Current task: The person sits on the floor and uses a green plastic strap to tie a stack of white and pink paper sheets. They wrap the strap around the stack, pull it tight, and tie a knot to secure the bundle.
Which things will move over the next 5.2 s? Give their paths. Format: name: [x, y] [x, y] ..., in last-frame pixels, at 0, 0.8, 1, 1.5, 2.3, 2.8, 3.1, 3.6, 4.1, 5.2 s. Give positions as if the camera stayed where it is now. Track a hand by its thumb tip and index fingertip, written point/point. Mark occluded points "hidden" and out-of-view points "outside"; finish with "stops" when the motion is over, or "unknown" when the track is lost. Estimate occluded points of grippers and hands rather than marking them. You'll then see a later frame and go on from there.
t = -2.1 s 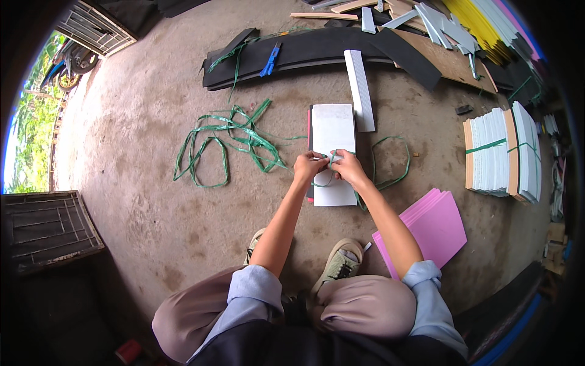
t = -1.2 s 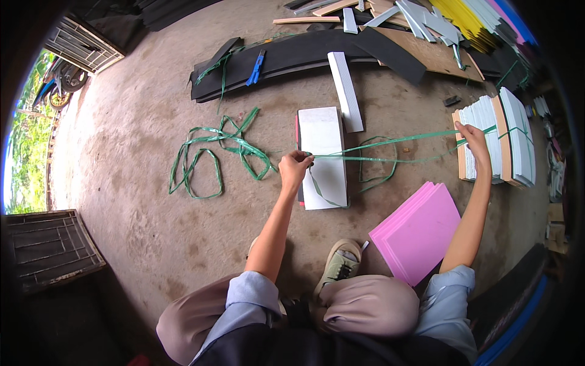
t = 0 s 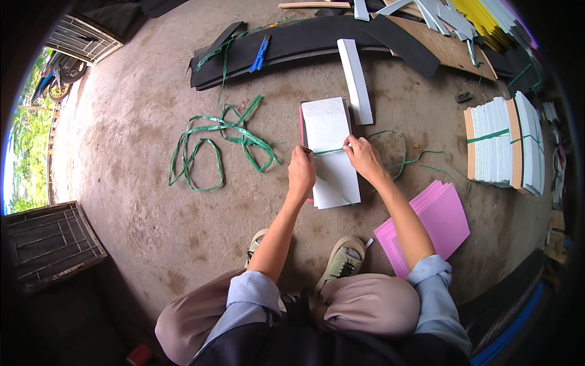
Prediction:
stack of white, black and red sheets: [329, 153] [329, 153] [329, 153] [330, 150] [329, 150] [329, 151] [323, 152] [317, 157] stops
left hand: [312, 153]/[305, 151] [329, 213]/[313, 166] [326, 209]/[312, 166] [316, 192]/[301, 161] [307, 154]/[303, 154] [317, 157]/[321, 159] [312, 146]/[316, 141] [312, 145]/[316, 140] [299, 152]/[293, 153] [261, 155]/[253, 158]
right hand: [346, 150]/[348, 144] [333, 152]/[337, 147] [334, 152]/[337, 148] [337, 151]/[339, 147] [339, 150]/[339, 144] [337, 148]/[337, 145] [331, 156]/[329, 157] [321, 163]/[318, 167] [331, 166]/[331, 165] [370, 162]/[376, 164]

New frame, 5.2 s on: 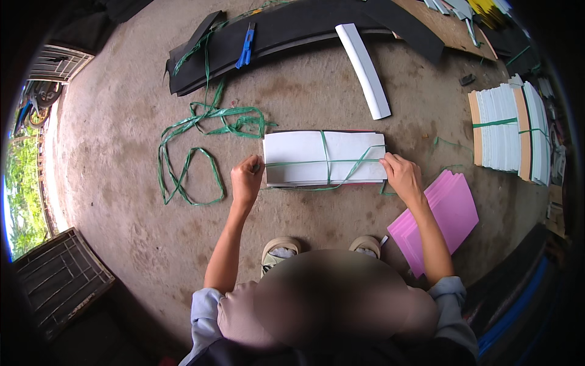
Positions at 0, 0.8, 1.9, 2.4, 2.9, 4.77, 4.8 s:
stack of white, black and red sheets: [324, 158] [325, 159] [327, 163] [327, 163] [327, 163] [330, 168] [334, 167]
green plastic tying strap: [328, 161] [327, 162] [333, 155] [334, 151] [333, 147] stops
left hand: [261, 162]/[253, 168] [263, 162]/[262, 176] [279, 213]/[278, 208] [328, 192]/[317, 184] [283, 169]/[281, 153] [252, 164]/[255, 167] [253, 162]/[256, 164]
right hand: [383, 160]/[388, 162] [382, 156]/[386, 155] [381, 154]/[385, 151] [382, 153]/[387, 155] [382, 154]/[385, 156] [400, 149]/[400, 146] [403, 147]/[401, 144]

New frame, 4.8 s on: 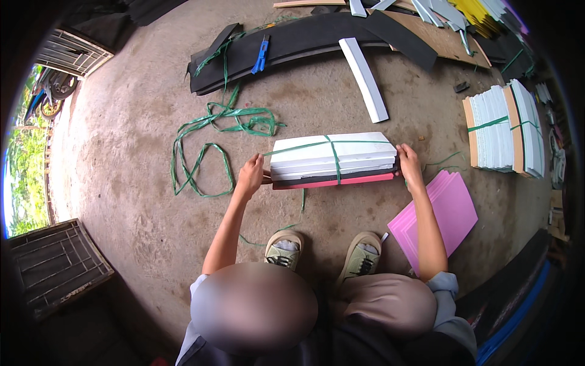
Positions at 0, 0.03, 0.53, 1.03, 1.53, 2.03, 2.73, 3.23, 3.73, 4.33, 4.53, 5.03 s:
stack of white, black and red sheets: [334, 160] [337, 159] [332, 138] [328, 129] [330, 143] stops
green plastic tying strap: [331, 142] [335, 141] [338, 134] [334, 129] [334, 143] [338, 143] [337, 142] [339, 141] [339, 143] [336, 141] [330, 138] [343, 138]
left hand: [262, 155]/[264, 159] [263, 152]/[266, 156] [262, 141]/[264, 146] [276, 125]/[274, 132] [285, 134]/[281, 142] [309, 140]/[304, 145] [339, 151]/[322, 144] [338, 149]/[329, 146] [339, 151]/[329, 149] [324, 139]/[326, 148] [321, 135]/[325, 143] [314, 135]/[321, 144]
right hand: [399, 146]/[399, 145] [402, 144]/[400, 143] [391, 132]/[390, 134] [375, 121]/[385, 129] [365, 136]/[369, 144] [351, 139]/[354, 143] [352, 143]/[350, 149] [347, 145]/[348, 141] [339, 141]/[344, 143] [341, 141]/[344, 132] [333, 137]/[334, 133] [494, 79]/[494, 95]

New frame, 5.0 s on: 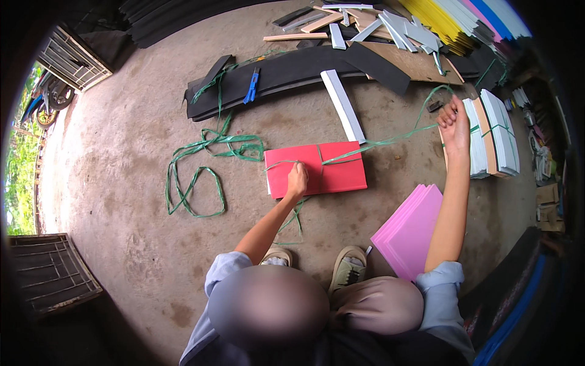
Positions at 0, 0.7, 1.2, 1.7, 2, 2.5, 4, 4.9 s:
green plastic tying strap: [324, 163] [314, 166] [319, 166] [327, 166] [322, 167] [324, 169] [320, 163] [312, 164]
left hand: [299, 163]/[306, 171] [305, 166]/[307, 171] [298, 164]/[303, 166] [313, 164]/[310, 164] [317, 167]/[312, 167] [323, 173]/[315, 169] [323, 154]/[314, 147] [281, 156]/[268, 150]
right hand: [455, 95]/[456, 109] [313, 167]/[324, 166] [314, 172]/[321, 171] [329, 170]/[333, 172] [326, 169]/[329, 172] [327, 164]/[328, 169] [324, 167]/[324, 167] [309, 169]/[325, 163]

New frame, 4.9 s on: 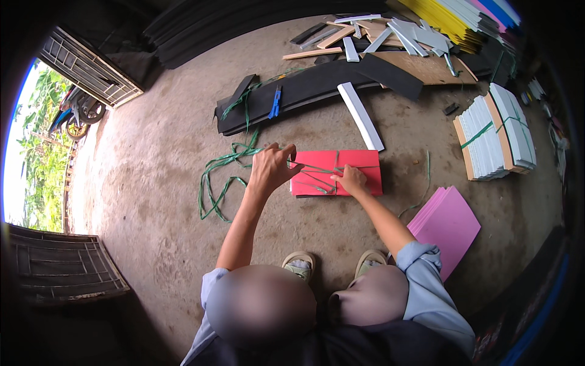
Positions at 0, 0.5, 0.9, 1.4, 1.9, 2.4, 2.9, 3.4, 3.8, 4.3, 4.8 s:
green plastic tying strap: [332, 172] [335, 171] [333, 172] [336, 170] [333, 162] [335, 160] [333, 158] [332, 157] [334, 156] [329, 156] [340, 155]
left hand: [300, 164]/[289, 158] [292, 144]/[304, 142] [266, 134]/[259, 140] [264, 139]/[246, 132] [340, 187]/[333, 183] [338, 175]/[338, 171] [336, 172]/[332, 170] [335, 166]/[338, 169] [335, 167]/[338, 170] [325, 165]/[327, 170] [337, 162]/[336, 165]
right hand: [331, 177]/[346, 172] [332, 178]/[346, 171] [332, 178]/[345, 172] [339, 178]/[349, 174] [343, 178]/[347, 176] [345, 178]/[346, 169] [342, 173]/[344, 170] [344, 173]/[344, 171] [342, 174]/[344, 171] [393, 137]/[396, 147] [342, 179]/[346, 167]

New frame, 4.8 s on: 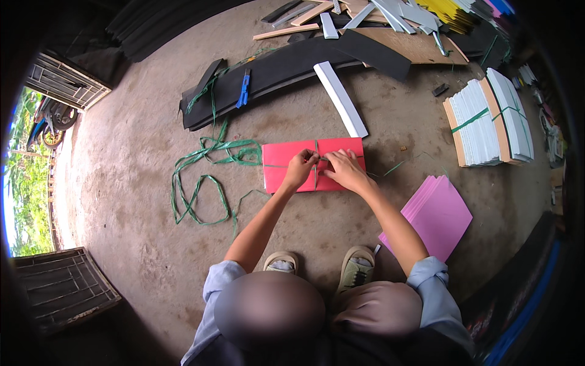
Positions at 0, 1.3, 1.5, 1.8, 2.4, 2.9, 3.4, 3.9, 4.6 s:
stack of white, black and red sheets: [314, 166] [306, 153] [307, 154] [306, 153] [306, 153] [306, 153] [308, 159] [318, 164] [313, 166]
green plastic tying strap: [319, 159] [295, 110] [293, 109] [291, 127] [286, 160] [319, 144] stops
left hand: [317, 154]/[316, 156] [274, 130]/[268, 134] [277, 132]/[270, 138] [287, 131]/[281, 144] [270, 161]/[266, 164] [294, 152]/[279, 137] [319, 158]/[305, 131] [338, 170]/[324, 136] [341, 170]/[324, 138]
right hand: [324, 173]/[328, 159] [354, 201]/[359, 205] [344, 174]/[350, 179] [342, 179]/[349, 182] [369, 176]/[371, 174] [366, 167]/[364, 154] [377, 161]/[378, 149] [368, 162]/[376, 166] [358, 152]/[361, 158]

